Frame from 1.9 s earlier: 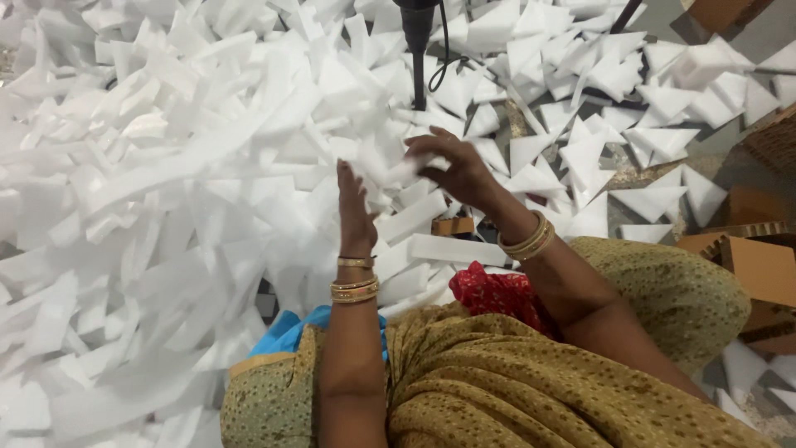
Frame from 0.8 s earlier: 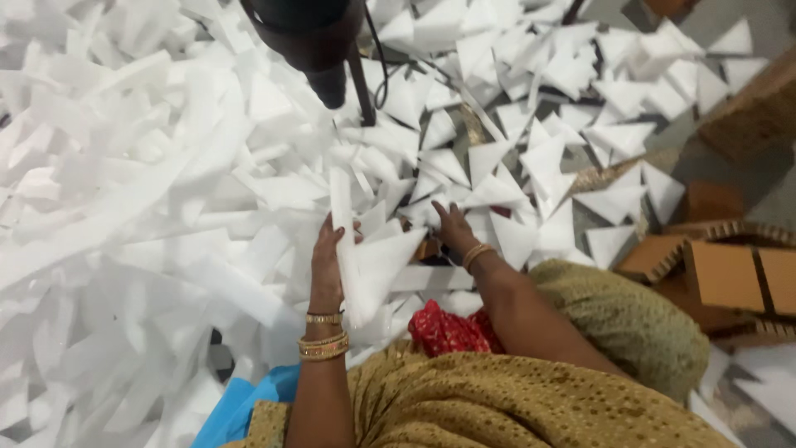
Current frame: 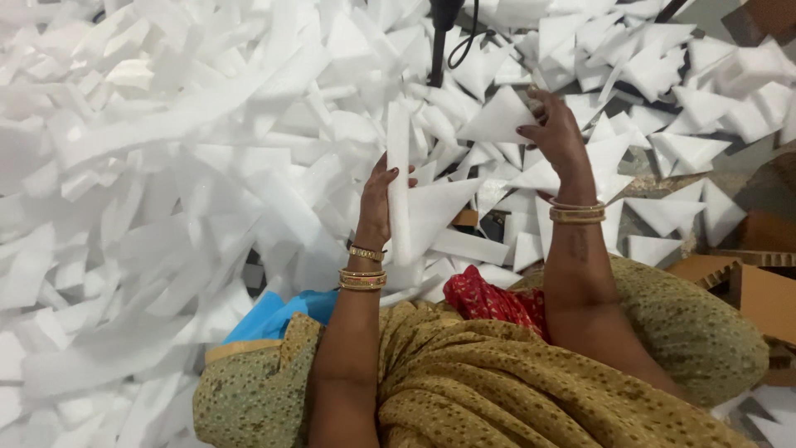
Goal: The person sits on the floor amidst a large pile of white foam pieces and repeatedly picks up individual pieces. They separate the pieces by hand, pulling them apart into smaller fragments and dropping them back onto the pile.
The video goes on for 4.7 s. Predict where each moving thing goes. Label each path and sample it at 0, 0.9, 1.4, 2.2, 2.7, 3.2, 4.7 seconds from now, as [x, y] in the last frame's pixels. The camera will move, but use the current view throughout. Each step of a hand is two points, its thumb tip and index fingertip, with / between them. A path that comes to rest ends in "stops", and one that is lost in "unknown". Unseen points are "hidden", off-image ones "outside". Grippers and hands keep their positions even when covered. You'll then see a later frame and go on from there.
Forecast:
white foam strip with attached triangle: [414, 205] [419, 205] [425, 207] [443, 165] [448, 191] [439, 209] hidden
white foam triangle: [500, 119] [431, 152] [441, 159] [469, 101] [470, 130] [457, 157] hidden
left hand: [396, 172]/[394, 149] [405, 174]/[393, 134] [413, 178]/[400, 135] [422, 104]/[424, 76] [428, 142]/[420, 103] [427, 175]/[414, 130] [375, 169]/[352, 130]
right hand: [519, 133]/[526, 102] [446, 165]/[442, 123] [455, 164]/[448, 128] [478, 102]/[467, 73] [481, 130]/[471, 94] [466, 157]/[454, 117] [546, 213]/[574, 201]

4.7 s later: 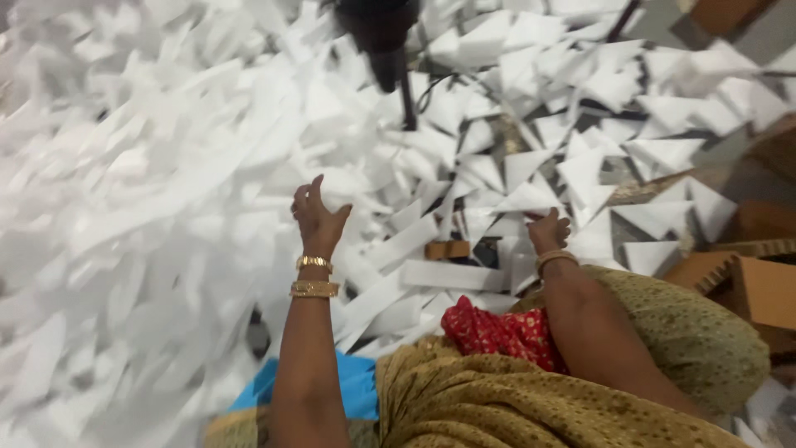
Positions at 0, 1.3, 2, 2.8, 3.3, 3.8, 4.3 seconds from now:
white foam strip: hidden [373, 239] [381, 262] [376, 256] [379, 252] [392, 171] [400, 216]
white foam triangle: [529, 199] [426, 165] [398, 208] [397, 214] [398, 212] [412, 138] [424, 176]
left hand: [347, 207]/[319, 175] [337, 198]/[332, 183] [368, 201]/[345, 170] [339, 191]/[337, 166] [343, 187]/[342, 164] [360, 105]/[371, 90] [363, 144]/[378, 123]
right hand: [526, 221]/[552, 205] [440, 156]/[444, 136] [391, 215]/[389, 185] [407, 209]/[387, 182] [407, 208]/[386, 176] [411, 127]/[395, 103] [432, 168]/[417, 134]

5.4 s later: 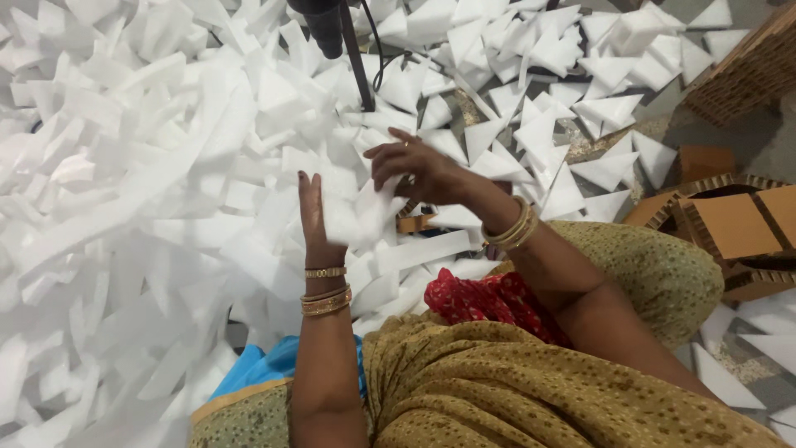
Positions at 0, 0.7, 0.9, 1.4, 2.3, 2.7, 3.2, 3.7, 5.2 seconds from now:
white foam strip: [342, 218] [326, 205] [326, 207] [345, 217] [373, 224] [358, 175] [360, 182] [369, 230] hidden
white foam triangle: [371, 209] [373, 214] [372, 219] [380, 228] [408, 233] [401, 193] [398, 194] [395, 227] hidden
white foam triangle: hidden [447, 224] [448, 224] [420, 129] [384, 171] [380, 128] [374, 129] [366, 175] hidden
left hand: [313, 177]/[319, 159] [300, 178]/[309, 161] [301, 177]/[311, 160] [329, 183]/[311, 154] [356, 185]/[334, 151] [328, 133]/[333, 106] [324, 134]/[324, 108] [334, 184]/[312, 159] [293, 250]/[255, 246]
right hand: [386, 191]/[378, 186] [458, 235]/[447, 211] [457, 237]/[446, 210] [441, 132]/[428, 109] [390, 168]/[372, 137] [376, 117]/[357, 94] [373, 117]/[355, 94] [364, 168]/[342, 143] [504, 185]/[500, 157]

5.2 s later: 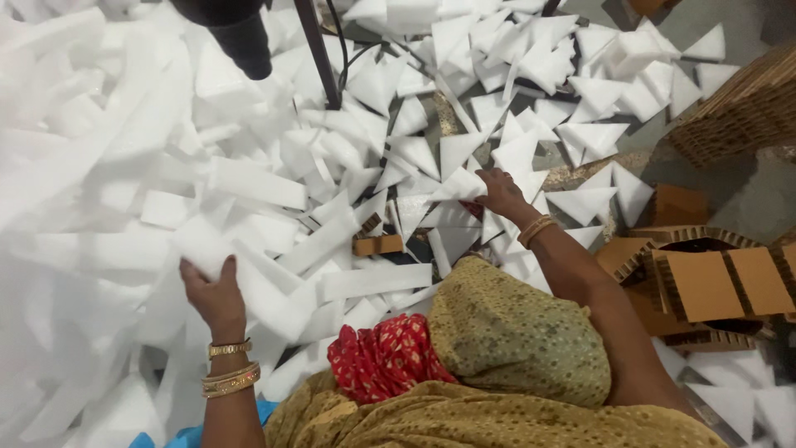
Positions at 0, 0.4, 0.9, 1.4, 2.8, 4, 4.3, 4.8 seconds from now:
white foam strip: [243, 276] [289, 287] [314, 278] [328, 277] [319, 161] [322, 236] [324, 257] [339, 262]
white foam triangle: [460, 187] [448, 194] [376, 193] [350, 220] [337, 104] [365, 246] [363, 268] [376, 279]
left hand: [232, 259]/[186, 252] [270, 264]/[252, 240] [297, 257]/[263, 218] [288, 235]/[276, 188] [281, 88]/[291, 55] [313, 218]/[296, 191] [313, 232]/[298, 211] [329, 236]/[320, 213]
right hand: [478, 200]/[478, 170] [458, 211]/[470, 189] [419, 185]/[407, 183] [363, 217]/[337, 181] [340, 94]/[319, 53] [427, 206]/[421, 184] [457, 238]/[467, 204] [471, 254]/[467, 230]

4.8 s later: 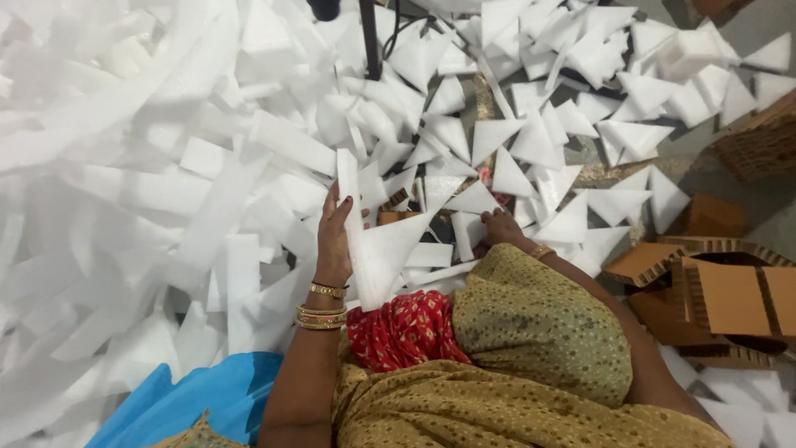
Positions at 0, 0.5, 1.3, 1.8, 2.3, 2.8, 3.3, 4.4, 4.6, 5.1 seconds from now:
white foam strip: [356, 229] [359, 243] [383, 244] [370, 228] [370, 229] [362, 180] [353, 176] hidden hidden hidden
white foam triangle: [391, 250] [390, 265] [415, 238] [406, 248] [407, 250] [403, 204] [393, 197] hidden hidden hidden
white foam triangle: [468, 231] [470, 230] [384, 177] [388, 196] [392, 194] [372, 125] [362, 133] hidden hidden hidden
left hand: [349, 202]/[342, 180] [355, 213]/[352, 193] [374, 197]/[352, 159] [355, 196]/[346, 163] [359, 193]/[351, 161] [336, 124]/[341, 93] [329, 124]/[326, 84] outside [188, 177]/[150, 162] [249, 215]/[203, 182]
right hand: [483, 241]/[481, 217] [481, 225]/[482, 209] [406, 164]/[407, 135] [408, 181]/[394, 145] [412, 183]/[399, 149] [403, 117]/[391, 87] [391, 113]/[374, 68] [403, 161]/[394, 146] [447, 153]/[447, 134] [551, 229]/[588, 216]

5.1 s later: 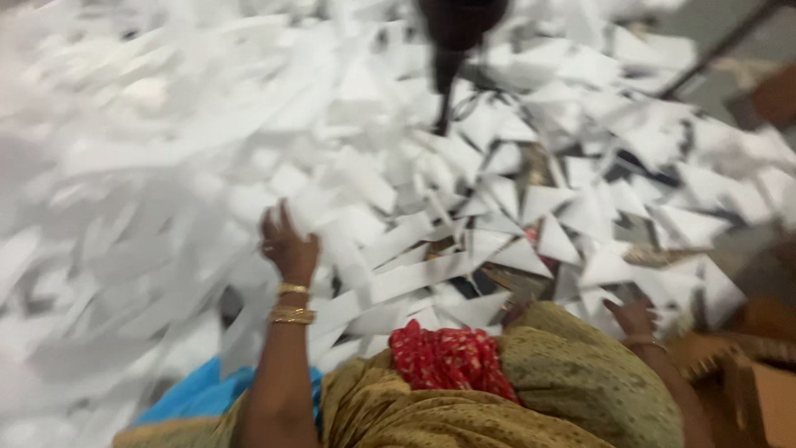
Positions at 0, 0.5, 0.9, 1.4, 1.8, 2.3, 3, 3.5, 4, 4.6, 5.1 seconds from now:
white foam strip: hidden [361, 224] [386, 227] [392, 254] [441, 253] [447, 249] [440, 270] [426, 268] [425, 264] [414, 206] [409, 231]
squarish white foam piece: hidden [567, 287] [547, 265] [516, 238] [504, 244] [513, 207] [528, 148] stops
white foam triangle: hidden hidden hidden hidden hidden [521, 183] [464, 246] [457, 237] [455, 235] [448, 170] [441, 187]
left hand: [315, 235]/[286, 201] [365, 248]/[341, 216] [393, 238]/[375, 209] [396, 236]/[395, 217] [438, 230]/[446, 232] [435, 218]/[436, 198] [441, 242]/[433, 210] [425, 242]/[419, 201] [429, 242]/[419, 201] [395, 157]/[420, 147] [394, 183]/[401, 154]
right hand: [598, 289]/[639, 282] [555, 294]/[579, 276] [542, 264]/[555, 234] [514, 206]/[520, 194] [514, 213]/[524, 203] [530, 206]/[545, 192] [474, 253]/[473, 215] [478, 240]/[461, 202] [468, 234]/[460, 199] [459, 165]/[447, 137] [453, 181]/[441, 148]

